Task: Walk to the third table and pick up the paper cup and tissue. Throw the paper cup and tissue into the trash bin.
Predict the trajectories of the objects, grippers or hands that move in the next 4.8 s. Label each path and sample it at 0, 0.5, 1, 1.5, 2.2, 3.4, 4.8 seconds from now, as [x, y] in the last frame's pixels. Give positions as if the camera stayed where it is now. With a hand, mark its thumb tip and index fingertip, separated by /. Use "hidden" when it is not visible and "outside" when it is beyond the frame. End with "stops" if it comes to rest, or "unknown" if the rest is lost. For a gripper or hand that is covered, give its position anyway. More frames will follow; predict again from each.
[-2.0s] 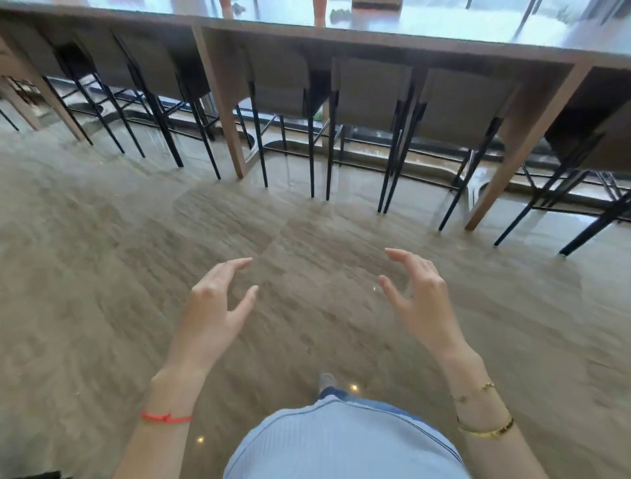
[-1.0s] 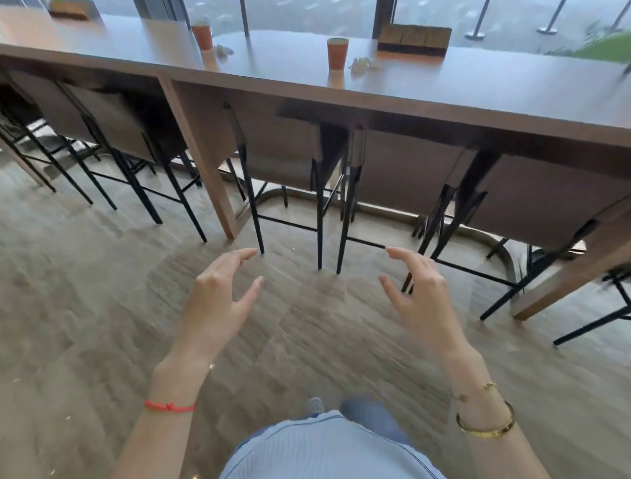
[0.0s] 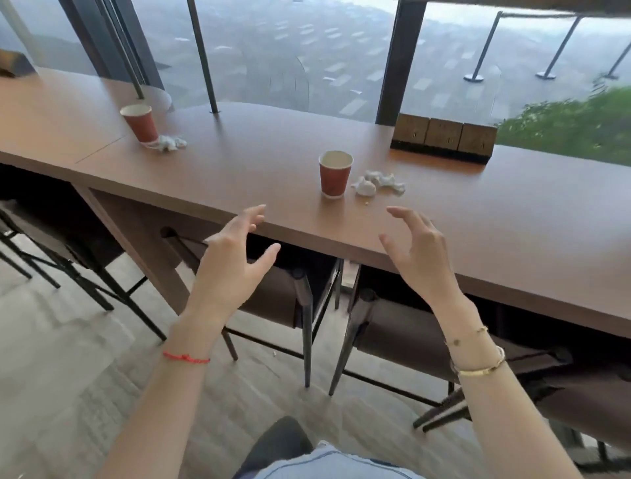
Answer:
red paper cup: [335, 174] [335, 174] [337, 174] [333, 174] [322, 180] [335, 184] outside
crumpled white tissue: [377, 184] [377, 184] [366, 189] [377, 189] [365, 190] [404, 204] hidden
left hand: [279, 246]/[264, 205] [326, 185]/[309, 147] [335, 182]/[326, 158] [333, 183]/[321, 158] [324, 193]/[309, 165] [335, 199]/[323, 167] unknown
right hand: [382, 236]/[389, 210] [359, 187]/[379, 165] [357, 196]/[368, 183] [381, 192]/[376, 193] [366, 202]/[376, 172] [408, 209]/[404, 209] unknown

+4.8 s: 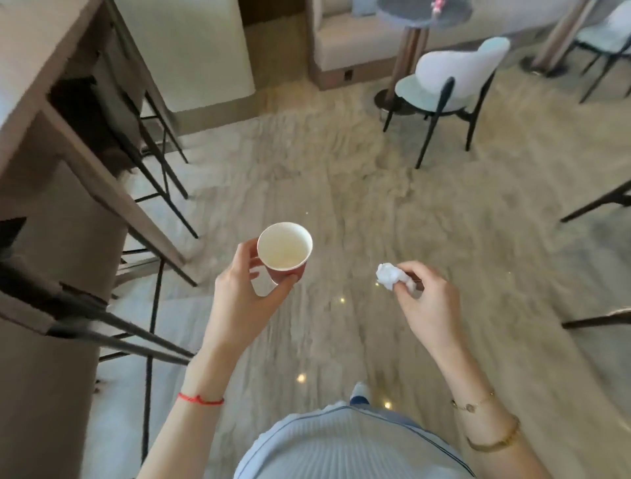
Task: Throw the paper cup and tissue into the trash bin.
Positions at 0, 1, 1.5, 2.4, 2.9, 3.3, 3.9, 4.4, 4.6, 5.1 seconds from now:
red paper cup: [285, 252] [614, 31] outside outside outside outside outside outside outside outside
crumpled white tissue: [392, 277] [610, 146] outside outside outside outside outside outside outside outside
left hand: [297, 278]/[268, 243] [562, 99]/[548, 84] [611, 79]/[608, 63] outside outside outside outside outside outside outside
right hand: [399, 282]/[392, 280] [615, 149]/[612, 143] outside outside outside outside outside outside outside outside

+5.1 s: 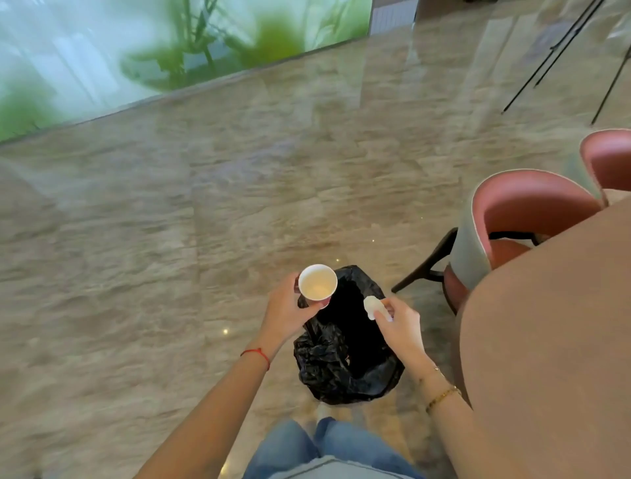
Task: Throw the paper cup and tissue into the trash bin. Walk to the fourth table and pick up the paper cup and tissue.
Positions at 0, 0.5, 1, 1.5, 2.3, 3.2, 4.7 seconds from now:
red paper cup: [317, 284] [332, 254] [332, 254] hidden hidden hidden hidden
crumpled white tissue: [375, 307] [355, 303] hidden hidden hidden hidden hidden
left hand: [329, 304]/[310, 275] [312, 268]/[310, 250] [297, 251]/[296, 230] [305, 294]/[315, 268] outside unknown
right hand: [376, 309]/[375, 313] [374, 281]/[374, 273] [394, 277]/[402, 258] [408, 372]/[429, 353] unknown

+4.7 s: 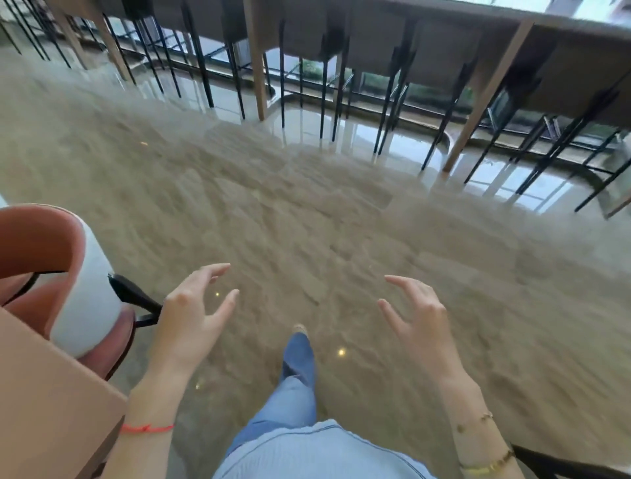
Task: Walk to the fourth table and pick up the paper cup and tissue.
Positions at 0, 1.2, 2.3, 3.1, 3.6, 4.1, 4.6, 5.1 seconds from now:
left hand: [236, 297]/[229, 270] [269, 39]/[266, 30] outside outside outside outside outside outside
right hand: [380, 303]/[384, 281] [326, 42]/[328, 35] outside outside outside outside stops

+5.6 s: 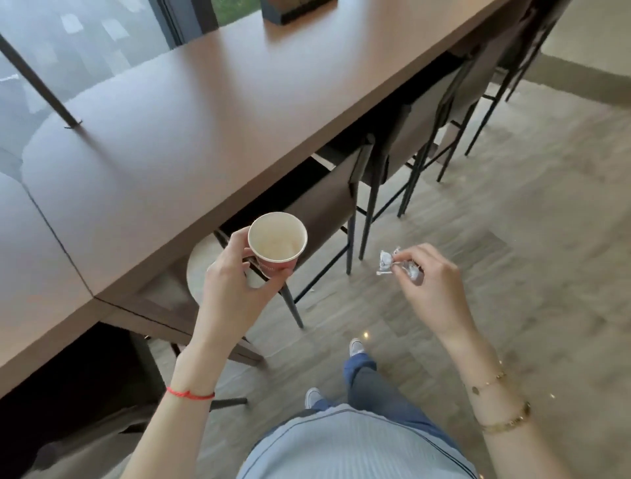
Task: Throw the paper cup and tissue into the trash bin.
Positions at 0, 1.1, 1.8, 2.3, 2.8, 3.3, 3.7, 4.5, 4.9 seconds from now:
red paper cup: [277, 243] outside outside outside outside outside hidden hidden hidden
twisted white tissue: [392, 263] outside outside outside outside outside hidden hidden hidden
left hand: [290, 273]/[264, 228] outside outside outside outside outside unknown
right hand: [396, 269]/[393, 265] outside outside outside outside outside unknown

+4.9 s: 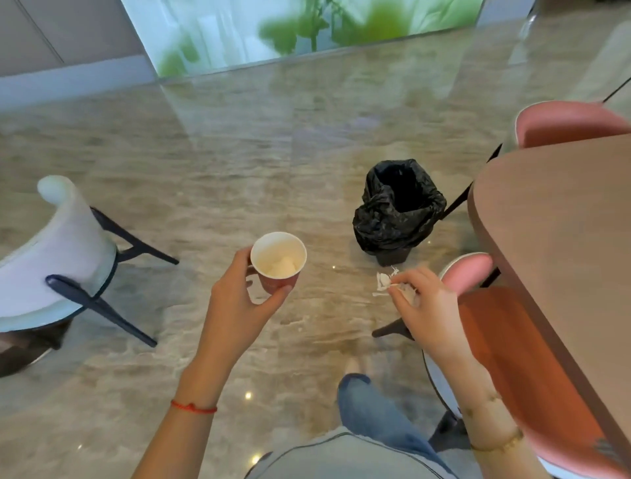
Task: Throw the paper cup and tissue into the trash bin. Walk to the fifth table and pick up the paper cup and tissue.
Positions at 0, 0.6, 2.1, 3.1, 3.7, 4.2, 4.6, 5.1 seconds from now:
red paper cup: [278, 261] [357, 115] [408, 107] hidden hidden hidden hidden hidden
twisted white tissue: [386, 281] [416, 135] [412, 110] hidden hidden hidden hidden hidden
left hand: [295, 287]/[268, 248] [364, 128]/[352, 105] [382, 86]/[383, 79] [234, 171]/[218, 163] [61, 298]/[24, 302] outside outside outside
right hand: [394, 289]/[394, 285] [420, 141]/[421, 138] [436, 95]/[440, 90] [289, 129]/[283, 123] [116, 206]/[100, 202] outside outside outside

